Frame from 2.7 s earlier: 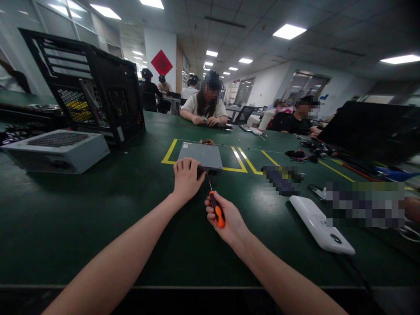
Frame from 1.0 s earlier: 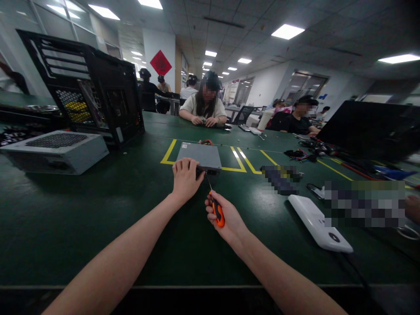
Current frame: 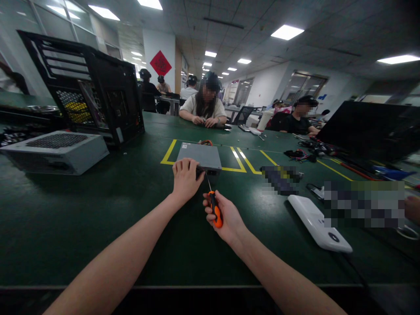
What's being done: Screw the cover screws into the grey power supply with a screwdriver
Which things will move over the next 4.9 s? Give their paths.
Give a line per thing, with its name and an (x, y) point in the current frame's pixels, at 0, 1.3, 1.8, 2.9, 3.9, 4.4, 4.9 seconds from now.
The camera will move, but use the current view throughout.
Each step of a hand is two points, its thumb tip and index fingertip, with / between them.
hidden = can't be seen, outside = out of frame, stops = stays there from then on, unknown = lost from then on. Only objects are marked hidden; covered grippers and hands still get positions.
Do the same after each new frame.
orange and black screwdriver: (214, 206) (216, 206) (215, 206) (214, 206) (236, 197) (232, 199) (220, 205)
left hand: (202, 172)/(198, 165) (202, 173)/(198, 165) (202, 172)/(198, 165) (202, 173)/(198, 165) (209, 189)/(211, 190) (210, 189)/(210, 189) (201, 171)/(200, 167)
right hand: (215, 192)/(207, 196) (214, 193)/(207, 197) (213, 192)/(210, 196) (214, 192)/(206, 197) (238, 185)/(229, 186) (234, 185)/(225, 188) (218, 190)/(210, 202)

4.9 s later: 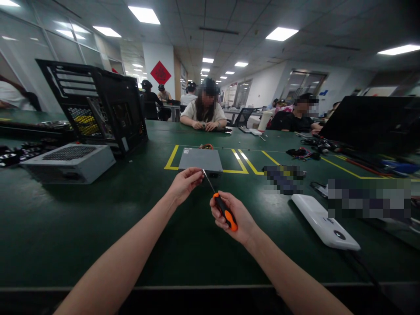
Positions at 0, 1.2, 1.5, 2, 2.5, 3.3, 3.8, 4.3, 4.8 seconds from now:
orange and black screwdriver: (221, 207) (219, 209) (223, 207) (228, 212) (228, 211) stops
small silver screw: (203, 171) (200, 176) (209, 172) (220, 178) (219, 178) (220, 178) (220, 177) hidden hidden
left hand: (202, 174)/(201, 171) (200, 173)/(202, 169) (203, 174)/(208, 178) (209, 183)/(210, 181) (209, 183)/(210, 181) (209, 183)/(211, 182) (211, 193)/(214, 189) (202, 180)/(205, 168) (200, 182)/(205, 169)
right hand: (219, 192)/(212, 204) (214, 196)/(211, 207) (221, 193)/(216, 203) (227, 198)/(223, 205) (226, 196)/(222, 203) (223, 197)/(223, 200) (224, 197)/(221, 200) (225, 197)/(218, 199) (226, 196)/(218, 199)

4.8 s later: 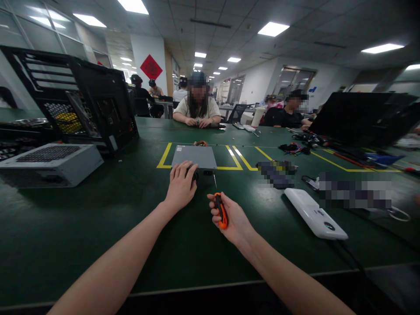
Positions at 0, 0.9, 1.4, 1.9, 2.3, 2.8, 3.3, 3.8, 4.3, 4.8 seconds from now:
left hand: (194, 180)/(199, 166) (194, 181)/(199, 166) (194, 181)/(199, 166) (194, 180)/(199, 166) (194, 181)/(198, 166) (194, 181)/(198, 166) (202, 188)/(214, 176) stops

